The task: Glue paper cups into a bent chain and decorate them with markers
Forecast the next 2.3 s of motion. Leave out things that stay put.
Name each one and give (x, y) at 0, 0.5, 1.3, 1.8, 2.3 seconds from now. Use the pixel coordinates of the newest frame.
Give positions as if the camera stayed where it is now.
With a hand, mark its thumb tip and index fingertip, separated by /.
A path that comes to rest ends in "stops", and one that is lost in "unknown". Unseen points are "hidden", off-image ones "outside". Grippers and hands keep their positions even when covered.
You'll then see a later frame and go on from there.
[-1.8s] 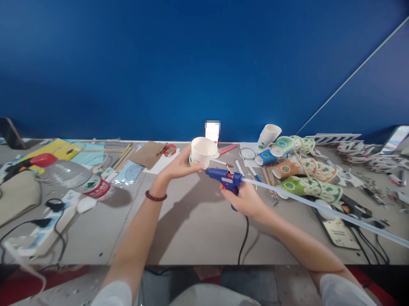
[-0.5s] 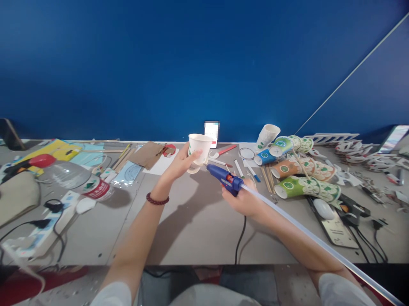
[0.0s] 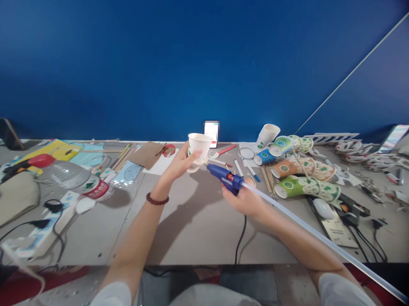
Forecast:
white leaf-print paper cup chain: (199, 151) (198, 151) (173, 139) (153, 130) (136, 126)
blue hot glue gun: (228, 178) (229, 176) (229, 171) (220, 177) (213, 185)
left hand: (201, 151)/(200, 141) (200, 150)/(199, 142) (168, 133)/(176, 130) (144, 123)/(157, 122) (119, 121)/(140, 119)
right hand: (226, 189)/(224, 186) (225, 188)/(221, 184) (225, 180)/(219, 179) (219, 201)/(213, 193) (214, 214)/(212, 208)

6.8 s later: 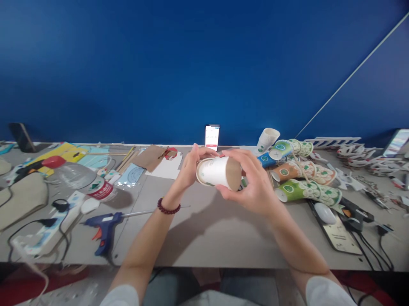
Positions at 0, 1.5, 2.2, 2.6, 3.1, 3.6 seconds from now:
left hand: (194, 143)/(218, 158) (201, 158)/(218, 156) (203, 167)/(218, 157) (204, 169)/(219, 158) (204, 170)/(220, 161) (209, 165)/(224, 162)
right hand: (219, 185)/(222, 155) (222, 179)/(226, 151) (226, 178)/(230, 149) (225, 179)/(230, 150) (227, 179)/(232, 150) (232, 164)/(236, 142)

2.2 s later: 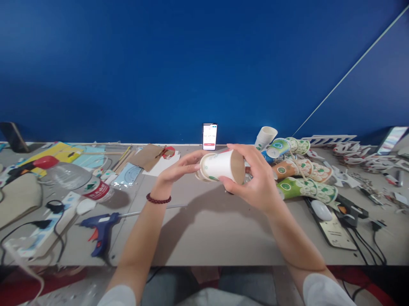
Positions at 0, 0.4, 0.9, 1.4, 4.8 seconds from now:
white leaf-print paper cup chain: (219, 167) (219, 168) (220, 168) (220, 169) (208, 132)
left hand: (200, 166)/(215, 155) (201, 168)/(216, 157) (201, 169)/(217, 159) (206, 164)/(221, 161) (208, 151)/(198, 133)
right hand: (223, 177)/(226, 148) (222, 178)/(226, 148) (224, 178)/(229, 149) (229, 163)/(233, 140) (196, 206)/(191, 198)

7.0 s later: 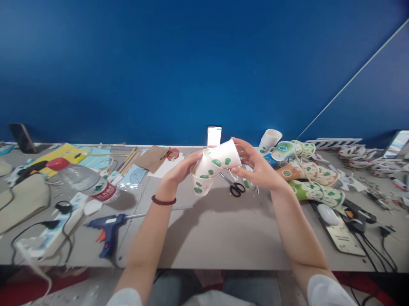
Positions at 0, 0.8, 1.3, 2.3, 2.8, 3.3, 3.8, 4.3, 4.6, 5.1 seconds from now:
white leaf-print paper cup chain: (212, 164) (224, 164) (215, 168) (209, 179) stops
white marker: hidden hidden hidden hidden hidden (235, 147) (230, 159) (240, 176) (268, 220) (259, 238)
brown marker cap: hidden hidden hidden hidden hidden hidden hidden (265, 163) (306, 210) (300, 236)
left hand: (204, 154)/(217, 152) (164, 138)/(166, 136) (190, 153)/(189, 140) (200, 153)/(198, 150) (197, 154)/(197, 151) (202, 159)/(205, 151) (223, 166)/(220, 169) (231, 185)/(223, 188) (245, 234)/(234, 237) (236, 243)/(239, 241)
right hand: (231, 170)/(231, 139) (237, 161)/(237, 145) (229, 165)/(226, 152) (217, 166)/(217, 169) (227, 168)/(225, 168) (241, 151)/(240, 149) (238, 151)/(239, 157) (238, 171)/(235, 171) (256, 212)/(250, 224) (241, 230)/(231, 227)

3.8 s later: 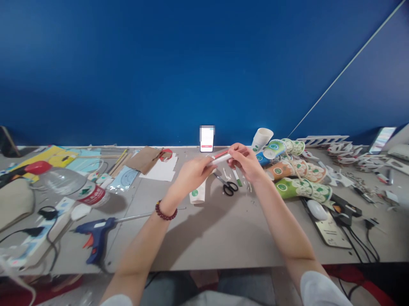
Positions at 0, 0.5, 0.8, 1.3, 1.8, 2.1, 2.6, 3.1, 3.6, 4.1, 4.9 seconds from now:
white marker: (221, 159) (231, 175) (256, 218) (247, 236) (229, 299) (225, 303) (222, 305) outside (232, 245) (225, 234) (248, 218)
brown marker cap: hidden (253, 161) (289, 207) (281, 233) hidden hidden hidden hidden (258, 252) (212, 234) hidden
left hand: (214, 166)/(212, 169) (221, 184)/(214, 187) (231, 233)/(221, 236) (222, 242)/(225, 241) (214, 295)/(199, 294) (213, 295)/(198, 297) (207, 288)/(198, 301) (212, 297)/(200, 301) (214, 247)/(201, 245) (208, 248)/(208, 238) (158, 216)/(155, 221)
right hand: (228, 151)/(229, 156) (227, 170)/(224, 170) (241, 211)/(234, 223) (226, 230)/(215, 227) (210, 294)/(231, 289) outside/(235, 293) outside/(239, 300) outside/(240, 301) (219, 243)/(231, 252) (219, 242)/(216, 243) (248, 222)/(248, 226)

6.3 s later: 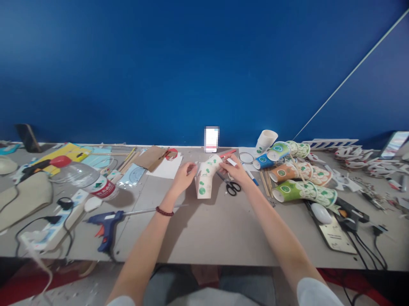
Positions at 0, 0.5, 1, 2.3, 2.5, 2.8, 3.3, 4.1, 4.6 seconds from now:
white marker: (231, 162) (245, 167) (227, 196) (222, 199) stops
left hand: (197, 167)/(196, 167) (200, 171)/(205, 172) (194, 172)/(210, 174) (195, 172)/(210, 176) (195, 172)/(210, 176) (195, 172)/(211, 178) (196, 172)/(210, 177) (196, 172)/(208, 174) (196, 172)/(207, 174)
right hand: (220, 163)/(225, 160) (236, 162)/(234, 157) (218, 191)/(215, 188) (212, 196)/(213, 195) (212, 196)/(214, 195) (212, 196)/(214, 195) (210, 198)/(211, 197) (213, 195)/(215, 194) (211, 197)/(212, 196)

